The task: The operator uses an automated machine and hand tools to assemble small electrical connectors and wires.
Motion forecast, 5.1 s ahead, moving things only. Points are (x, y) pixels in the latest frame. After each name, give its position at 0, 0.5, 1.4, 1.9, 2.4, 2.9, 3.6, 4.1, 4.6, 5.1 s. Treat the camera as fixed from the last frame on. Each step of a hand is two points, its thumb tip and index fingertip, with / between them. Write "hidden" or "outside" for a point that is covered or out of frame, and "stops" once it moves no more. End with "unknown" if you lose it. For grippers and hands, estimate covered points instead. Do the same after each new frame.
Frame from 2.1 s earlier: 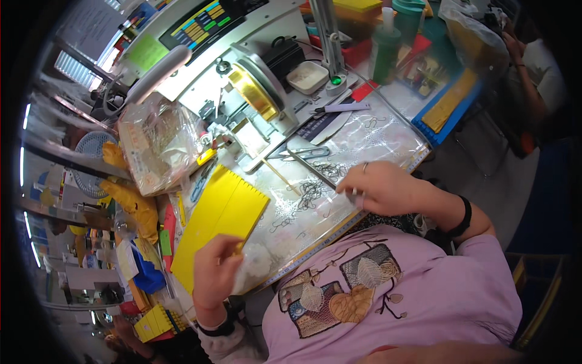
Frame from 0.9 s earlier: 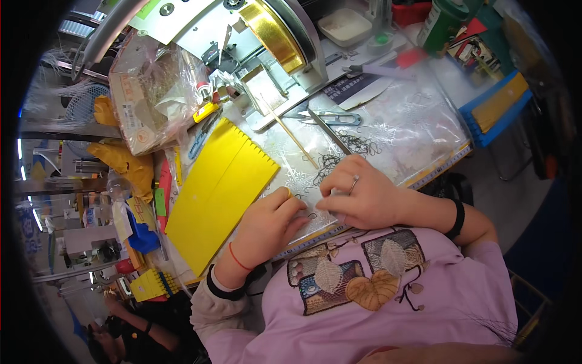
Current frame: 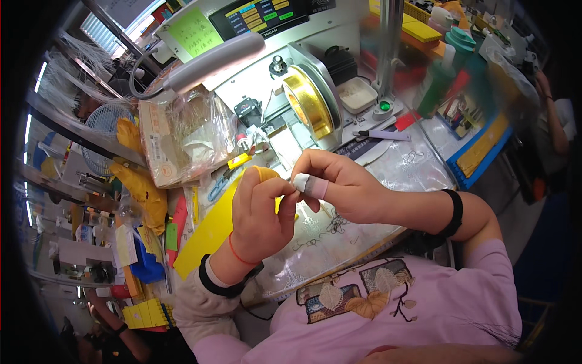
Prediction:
small dark metal hook: (295, 186) (263, 121) (261, 131) (261, 133) (262, 133) (260, 132) (258, 138) (261, 142) (264, 146) (267, 149)
left hand: (298, 190)/(289, 185) (264, 131)/(254, 128) (214, 159)/(220, 146) (241, 182)/(231, 169) (251, 179)/(235, 154) (234, 159)/(235, 128) (256, 155)/(250, 141) (252, 192)/(234, 178) (228, 181)/(225, 163) (241, 177)/(232, 147)
right hand: (299, 183)/(296, 186) (280, 187)/(277, 177) (267, 132)/(268, 131) (266, 131)/(270, 133) (267, 125)/(264, 130) (263, 130)/(264, 129) (258, 136)/(267, 135) (261, 136)/(263, 133) (266, 138)/(264, 134) (275, 149)/(275, 148)

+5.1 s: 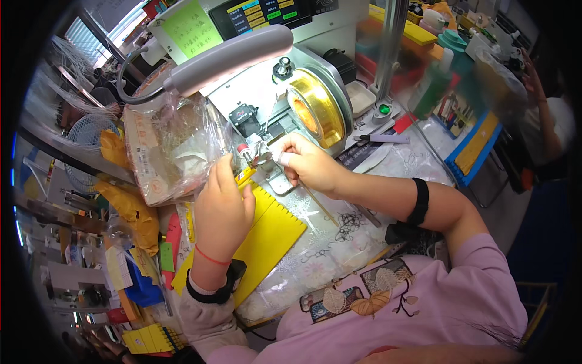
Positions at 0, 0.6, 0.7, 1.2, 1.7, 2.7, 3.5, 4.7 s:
left hand: (242, 188)/(231, 157) (234, 171)/(245, 136) (232, 175)/(239, 140) (233, 202)/(220, 173) (227, 211)/(217, 185) (357, 217)/(378, 205) (329, 212)/(342, 193) (326, 220)/(339, 202)
right hand: (275, 156)/(274, 155) (264, 140)/(270, 142) (264, 139)/(270, 142) (258, 145)/(266, 146) (308, 225)/(295, 212) (458, 179)/(461, 175) (489, 147)/(493, 137) outside

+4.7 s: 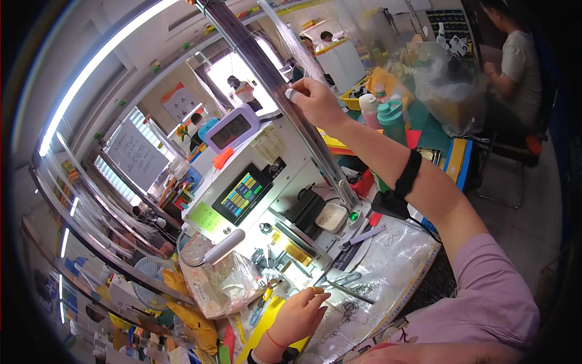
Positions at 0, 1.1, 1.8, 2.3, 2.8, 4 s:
left hand: (326, 311)/(330, 296) (300, 209)/(310, 198) (306, 281)/(309, 274) (298, 250)/(280, 232) (256, 286)/(256, 288) (258, 285)/(260, 287)
right hand: (289, 94)/(290, 92) (330, 214)/(314, 206) (334, 287)/(319, 277) (304, 229)/(300, 228) (315, 228)/(314, 226) (355, 174)/(357, 171)

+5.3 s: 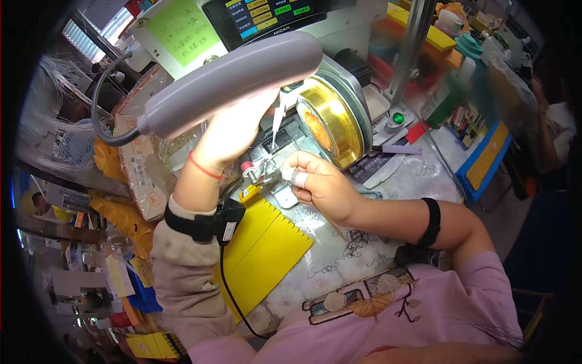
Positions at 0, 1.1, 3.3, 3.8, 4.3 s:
left hand: (269, 90)/(279, 79) (236, 144)/(245, 141) (248, 172)/(253, 174) (257, 180)/(261, 183) (256, 166)/(255, 161)
right hand: (286, 176)/(282, 176) (306, 200)/(301, 186) (544, 171)/(540, 139) (427, 167)/(428, 142) (414, 150)/(412, 131)

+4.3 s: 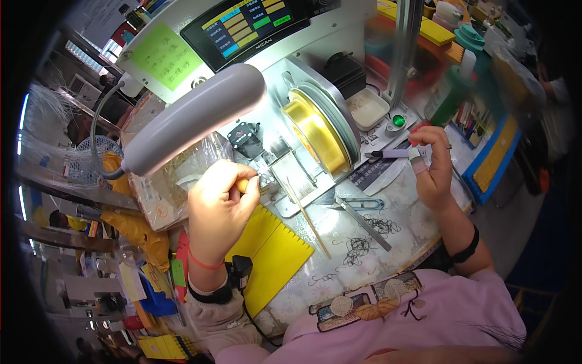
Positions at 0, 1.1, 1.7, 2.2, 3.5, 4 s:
left hand: (252, 184)/(250, 178) (258, 179)/(256, 181) (249, 181)/(247, 183) (248, 175)/(245, 179) (242, 174)/(240, 178) (257, 173)/(254, 175)
right hand: (416, 157)/(412, 138) (407, 119)/(394, 120) (408, 95)/(399, 84) (502, 154)/(499, 131) unknown

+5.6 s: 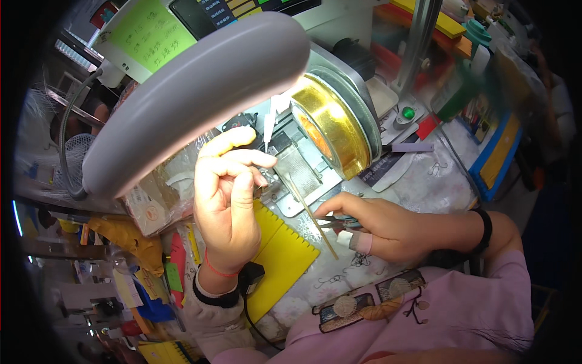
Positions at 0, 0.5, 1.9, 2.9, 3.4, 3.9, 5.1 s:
blue-handled thread snips: (342, 222) (296, 194) (295, 169) (301, 198) (360, 210) (387, 198) (387, 198)
small white glue bottle: (478, 60) (478, 60) hidden hidden hidden (483, 61) (466, 169)
small dark metal hook: hidden (269, 175) (270, 168) (284, 192) hidden hidden hidden
left hand: (249, 172)/(248, 168) (258, 182)/(262, 167) (233, 174)/(222, 162) (285, 198)/(283, 197) (285, 192)/(287, 196) (299, 217)/(299, 220) (298, 212)/(304, 208)
right hand: (347, 239)/(328, 219) (293, 178)/(281, 210) (282, 175)/(276, 166) (309, 211)/(296, 192) (366, 222)/(350, 192) (464, 61)/(471, 52) (488, 167)/(441, 136)

